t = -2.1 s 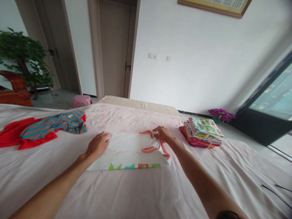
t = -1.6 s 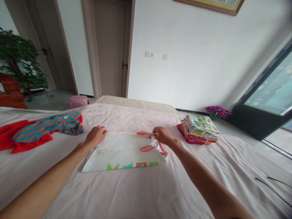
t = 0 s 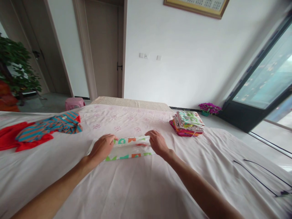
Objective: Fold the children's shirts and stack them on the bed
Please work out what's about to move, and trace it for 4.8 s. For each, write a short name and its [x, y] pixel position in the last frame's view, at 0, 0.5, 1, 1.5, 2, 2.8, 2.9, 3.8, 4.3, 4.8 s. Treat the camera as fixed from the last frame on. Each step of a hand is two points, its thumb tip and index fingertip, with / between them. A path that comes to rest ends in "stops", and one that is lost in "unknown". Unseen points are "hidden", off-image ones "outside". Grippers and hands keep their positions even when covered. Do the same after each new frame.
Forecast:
white patterned shirt with orange trim: [125, 148] [127, 149] [126, 149] [127, 149] [125, 148] [122, 149] [122, 149] [133, 148] [135, 147] [138, 147]
left hand: [112, 141]/[118, 140] [123, 148]/[123, 139] [112, 145]/[115, 141] [116, 153]/[121, 144] [111, 147]/[112, 140] [98, 146]/[90, 147] [98, 146]/[90, 150] [127, 134]/[125, 132] [128, 135]/[129, 135] [133, 148]/[136, 140]
right hand: [151, 138]/[145, 136] [140, 150]/[140, 140] [146, 147]/[144, 139] [146, 148]/[140, 147] [140, 148]/[139, 139] [141, 146]/[141, 138] [141, 146]/[141, 138] [142, 149]/[137, 145] [144, 145]/[139, 142] [144, 145]/[140, 141]

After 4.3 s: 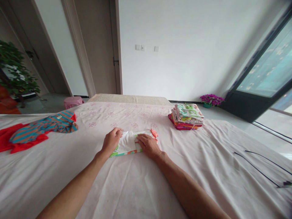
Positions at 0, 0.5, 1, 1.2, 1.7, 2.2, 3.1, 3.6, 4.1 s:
white patterned shirt with orange trim: [130, 143] [133, 144] [130, 144] [130, 143] [123, 143] [136, 146] [137, 143] [135, 145] [136, 149]
left hand: [122, 131]/[124, 131] [128, 144]/[131, 136] [121, 141]/[121, 141] [117, 141]/[118, 140] [117, 131]/[116, 130] [136, 132]/[137, 129] [127, 142]/[130, 134] [104, 145]/[108, 137] [105, 144]/[109, 139]
right hand: [140, 141]/[135, 139] [140, 141]/[136, 137] [134, 151]/[129, 143] [135, 148]/[130, 142] [141, 133]/[135, 134] [140, 138]/[137, 134] [151, 135]/[147, 130] [132, 139]/[133, 132] [136, 146]/[134, 143]

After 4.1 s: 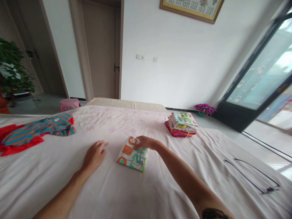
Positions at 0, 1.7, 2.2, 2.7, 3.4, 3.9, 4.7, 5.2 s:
white patterned shirt with orange trim: [133, 155] [187, 114] hidden hidden [181, 117] stops
left hand: [102, 149]/[107, 144] [106, 151]/[109, 145] [105, 150]/[109, 144] [105, 151]/[110, 145] [105, 151]/[109, 144] [107, 148]/[112, 142] [92, 142]/[95, 135] [31, 130]/[9, 132]
right hand: [133, 151]/[131, 148] [185, 112]/[183, 110] unknown

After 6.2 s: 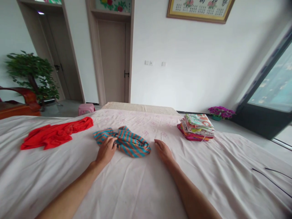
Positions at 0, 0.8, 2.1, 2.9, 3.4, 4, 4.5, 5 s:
teal and orange striped shirt: [124, 142] [126, 143] [136, 143] [133, 146] [126, 139] [134, 105] [139, 135] [139, 137]
left hand: [116, 144]/[118, 139] [115, 147]/[120, 146] [115, 150]/[119, 146] [110, 144]/[108, 144] unknown
right hand: [157, 144]/[154, 141] [152, 147]/[149, 145] [167, 139]/[167, 138] [147, 130]/[146, 125] [153, 124]/[153, 125] [167, 109]/[167, 107] [177, 146]/[168, 139] [176, 148]/[171, 147]

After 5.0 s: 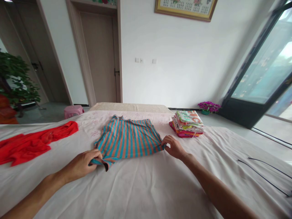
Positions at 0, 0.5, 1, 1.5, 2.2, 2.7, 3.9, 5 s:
left hand: [93, 164]/[101, 163] [92, 178]/[91, 180] [119, 146]/[118, 138] [101, 136]/[100, 134] [99, 127]/[99, 128] [115, 138]/[114, 132] [113, 153]/[113, 143] [105, 152]/[108, 147]
right hand: [168, 147]/[162, 147] [172, 149]/[166, 151] [129, 144]/[131, 136] [149, 137]/[152, 131] [149, 136]/[151, 131] [149, 136]/[151, 131] [123, 148]/[127, 139] [158, 143]/[159, 137]

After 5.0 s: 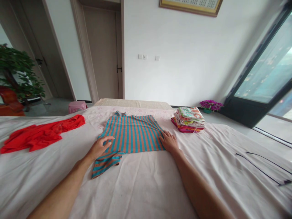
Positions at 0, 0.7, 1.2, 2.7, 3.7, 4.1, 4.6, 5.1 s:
teal and orange striped shirt: [132, 134] [133, 133] [133, 132] [128, 141] [129, 139] stops
left hand: [112, 142]/[114, 139] [116, 149]/[119, 150] unknown
right hand: [161, 137]/[161, 132] [161, 137]/[161, 133] [162, 136]/[161, 133] [157, 139]/[157, 140] [158, 137]/[157, 133] stops

